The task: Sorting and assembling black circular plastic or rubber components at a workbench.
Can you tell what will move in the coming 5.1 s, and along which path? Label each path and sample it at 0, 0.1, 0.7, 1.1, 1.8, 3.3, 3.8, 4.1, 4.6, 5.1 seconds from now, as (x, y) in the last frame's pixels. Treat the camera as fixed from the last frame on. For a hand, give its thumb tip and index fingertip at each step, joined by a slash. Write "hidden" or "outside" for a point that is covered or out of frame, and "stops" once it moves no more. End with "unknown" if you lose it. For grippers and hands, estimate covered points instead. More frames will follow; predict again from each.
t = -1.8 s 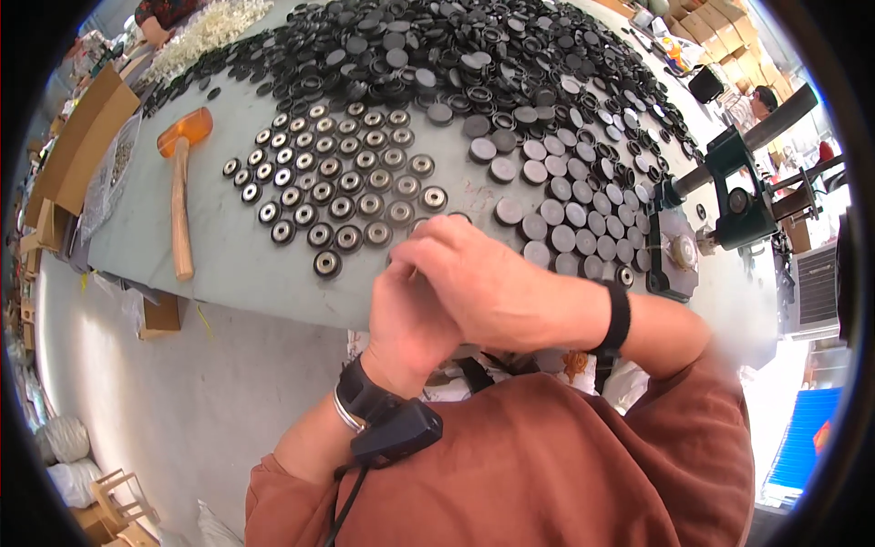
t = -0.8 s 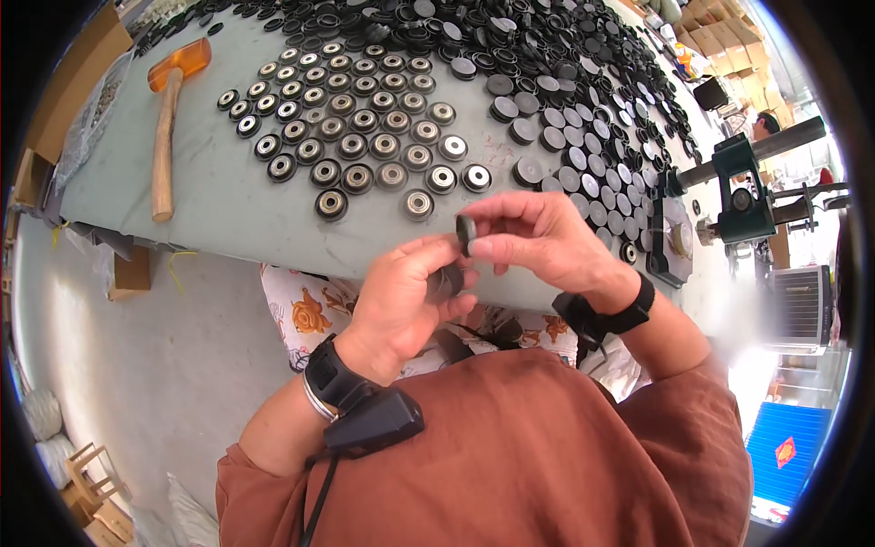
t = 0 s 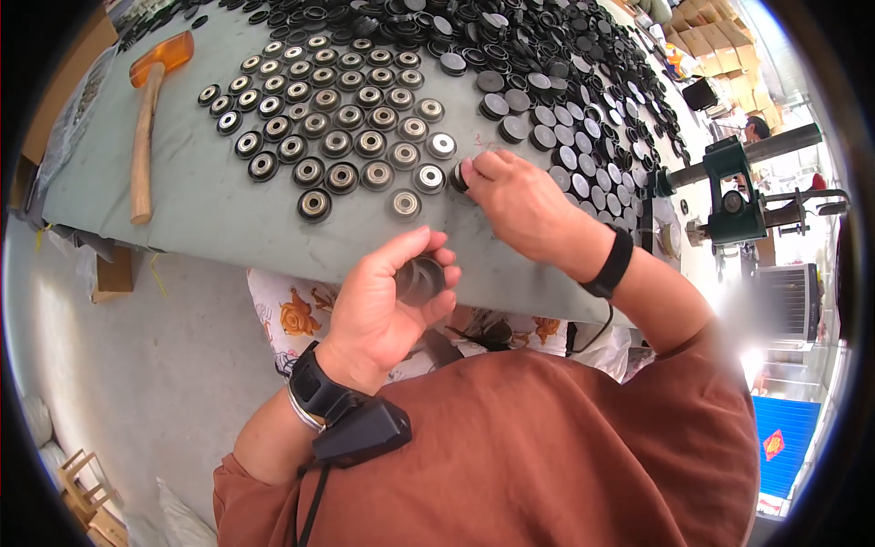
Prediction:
handful of black caps: (418, 280) (420, 278) (436, 273) (435, 281) (430, 280) (417, 279) (390, 268) (390, 284) (365, 281) (387, 264)
black round cap: (459, 176) (462, 175) (531, 172) (531, 172) hidden hidden hidden hidden hidden hidden
black wheel with metal bearing: (459, 182) (461, 181) (530, 176) (530, 176) hidden hidden hidden hidden hidden hidden
black wheel with metal bearing: (429, 178) (429, 178) (429, 178) (429, 178) (429, 178) (427, 177) (464, 165) (464, 168) hidden hidden
black round cap: hidden hidden hidden hidden hidden hidden (407, 246) (415, 250) (409, 200) (414, 201)
left hand: (418, 229)/(436, 239) (420, 231)/(438, 241) (436, 249)/(451, 243) (438, 254)/(452, 254) (436, 252)/(452, 251) (422, 245)/(442, 233) (383, 236)/(419, 216) (386, 250)/(426, 226) (362, 247)/(372, 215) (394, 231)/(401, 208)
right hand: (481, 200)/(479, 182) (475, 207)/(481, 197) (566, 104)/(567, 92) (546, 65)/(534, 55) (464, 155)/(454, 147) (468, 208)/(450, 191) (489, 191)/(475, 173) (443, 279)/(424, 259) (409, 195)/(418, 190) (415, 206)/(423, 185)

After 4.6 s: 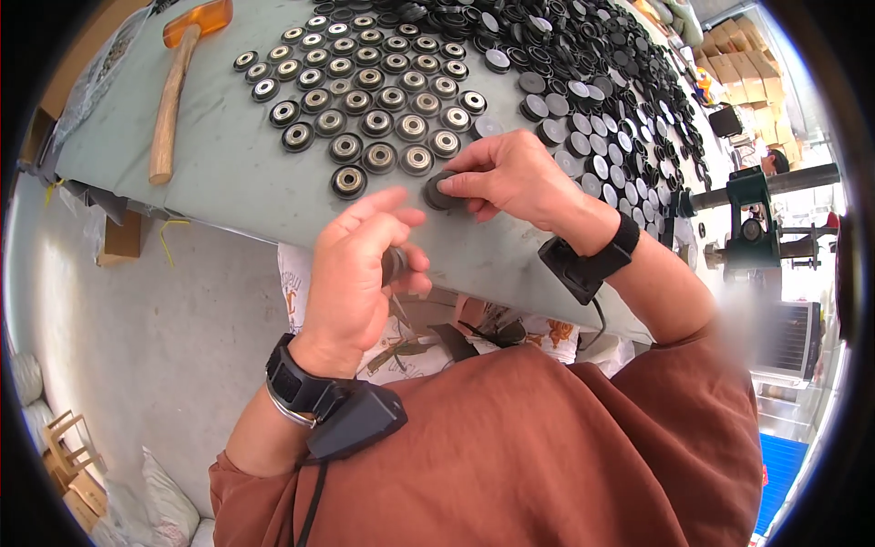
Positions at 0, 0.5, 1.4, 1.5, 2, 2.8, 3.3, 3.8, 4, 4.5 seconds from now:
handful of black caps: (394, 264) (417, 249) (412, 245) (409, 249) (407, 254) (395, 242) (421, 167) (411, 155) (413, 162) hidden
black round cap: hidden hidden (461, 150) (458, 139) (444, 140) (499, 153) hidden hidden hidden hidden
left hand: (397, 228)/(405, 199) (430, 216)/(435, 196) (420, 183)/(448, 186) (415, 187)/(444, 201) (411, 188)/(437, 203) (347, 171)/(409, 182) (361, 175)/(415, 187) (378, 181)/(401, 184) (423, 182)/(399, 152) (499, 194)/(480, 145)
right hand: (445, 184)/(452, 180) (450, 195)/(459, 175) (472, 150)/(470, 154) (470, 139)/(471, 139) (454, 134)/(469, 140) (500, 174)/(500, 145) (429, 164)/(425, 155) (412, 146)/(441, 150) (416, 151)/(445, 163) (574, 264)/(580, 265)

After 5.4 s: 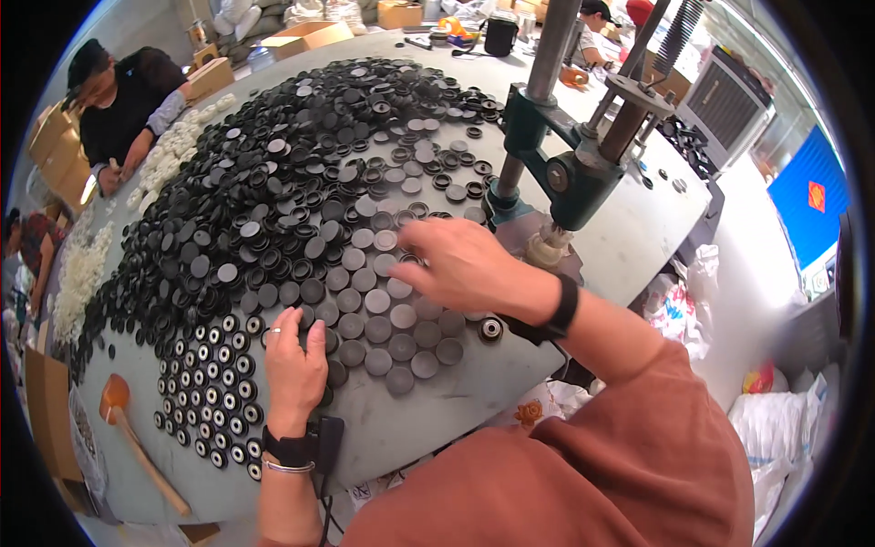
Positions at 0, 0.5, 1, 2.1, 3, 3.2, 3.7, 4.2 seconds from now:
black round cap: hidden hidden hidden (290, 338) (290, 339) (276, 328) (274, 334) (301, 337)
black round cap: hidden hidden hidden hidden hidden hidden (291, 171) (262, 273)
left hand: (319, 329)/(297, 312) (313, 335)/(302, 321) (313, 333)/(307, 320) (295, 329)/(295, 319) (298, 328)/(294, 317) (263, 326)/(279, 310) (272, 324)/(277, 310) (318, 331)/(317, 327)
right hand: (402, 273)/(413, 254) (467, 166)/(467, 157) (382, 130)/(372, 129) (283, 126)/(297, 104) (291, 149)/(285, 149) (269, 223)/(262, 210) (291, 174)/(296, 162) (258, 272)/(262, 268)

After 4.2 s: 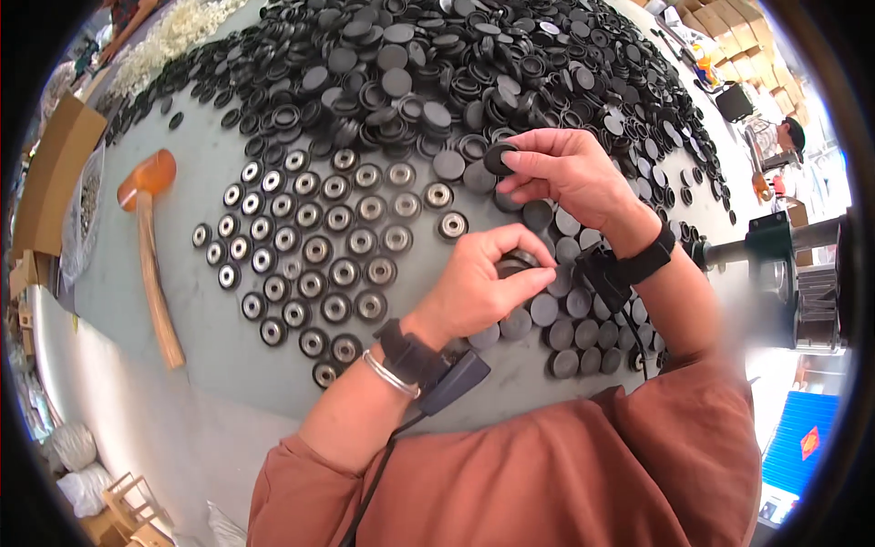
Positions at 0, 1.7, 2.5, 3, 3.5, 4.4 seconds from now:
black round cap: (515, 265) (398, 361) (426, 367) (422, 362) (422, 366) (397, 226)
black round cap: (500, 159) hidden (452, 225) (448, 227) (442, 220) hidden
left hand: (545, 276)/(544, 269) (381, 333)/(406, 328) (432, 340)/(444, 314) (419, 330)/(437, 307) (423, 330)/(443, 312) (391, 337)/(431, 327)
right hand: (506, 156)/(497, 151) (497, 205)/(489, 202) (474, 234)/(472, 225) (486, 244)/(481, 238) (480, 247)/(462, 231) (392, 218)/(398, 209)

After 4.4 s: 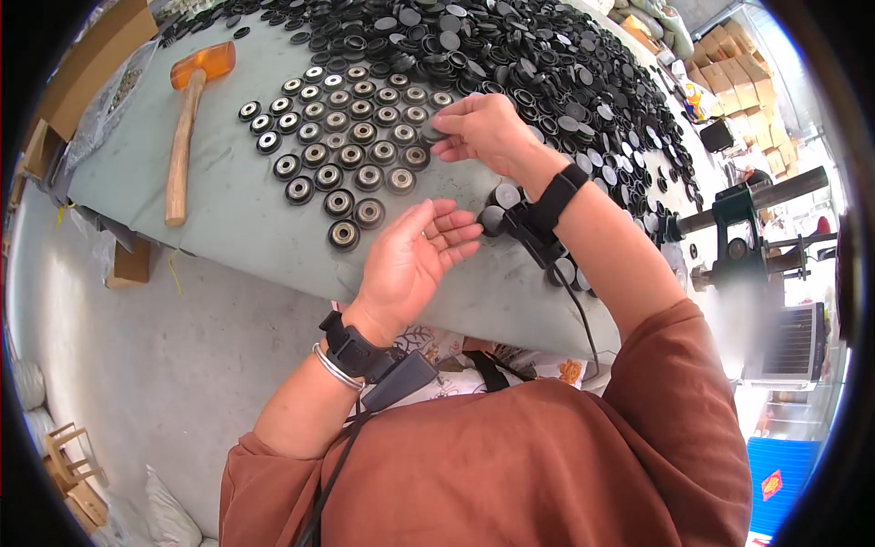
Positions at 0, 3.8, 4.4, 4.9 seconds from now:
right hand: (434, 119)/(435, 120) (481, 380)/(467, 350) (466, 380)/(457, 346) (461, 371)/(448, 352)

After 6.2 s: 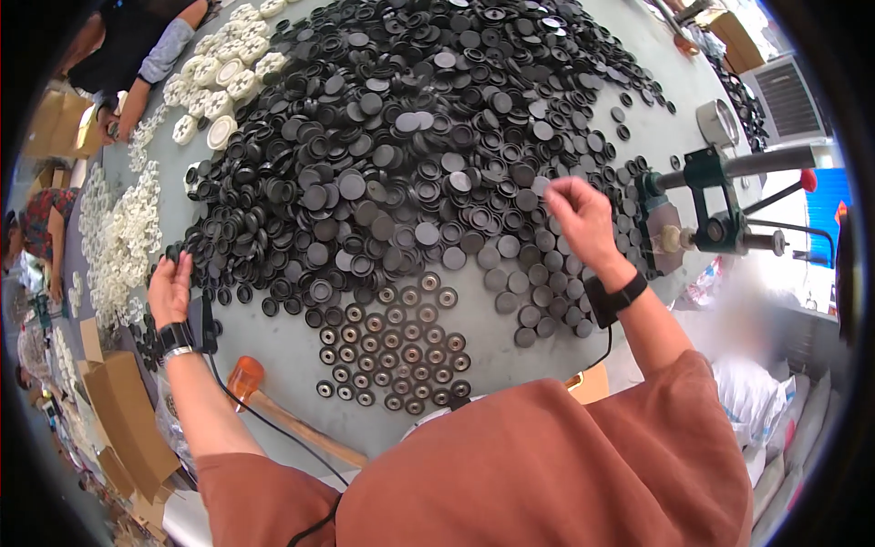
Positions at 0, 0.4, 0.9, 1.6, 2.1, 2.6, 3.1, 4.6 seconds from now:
left hand: (169, 261)/(168, 253) (387, 272)/(390, 282) (437, 195)/(456, 213) (323, 221)/(336, 234) (178, 322)/(201, 311) (266, 315)/(249, 294) (244, 316)/(231, 310) (191, 329)/(182, 332)
right hand: (549, 195)/(548, 193) (499, 99)/(538, 89) (459, 119)/(490, 97) (312, 192)/(327, 171) (185, 240)/(203, 210) (332, 328)/(332, 313) (345, 331)/(346, 312) (357, 370)/(348, 350)

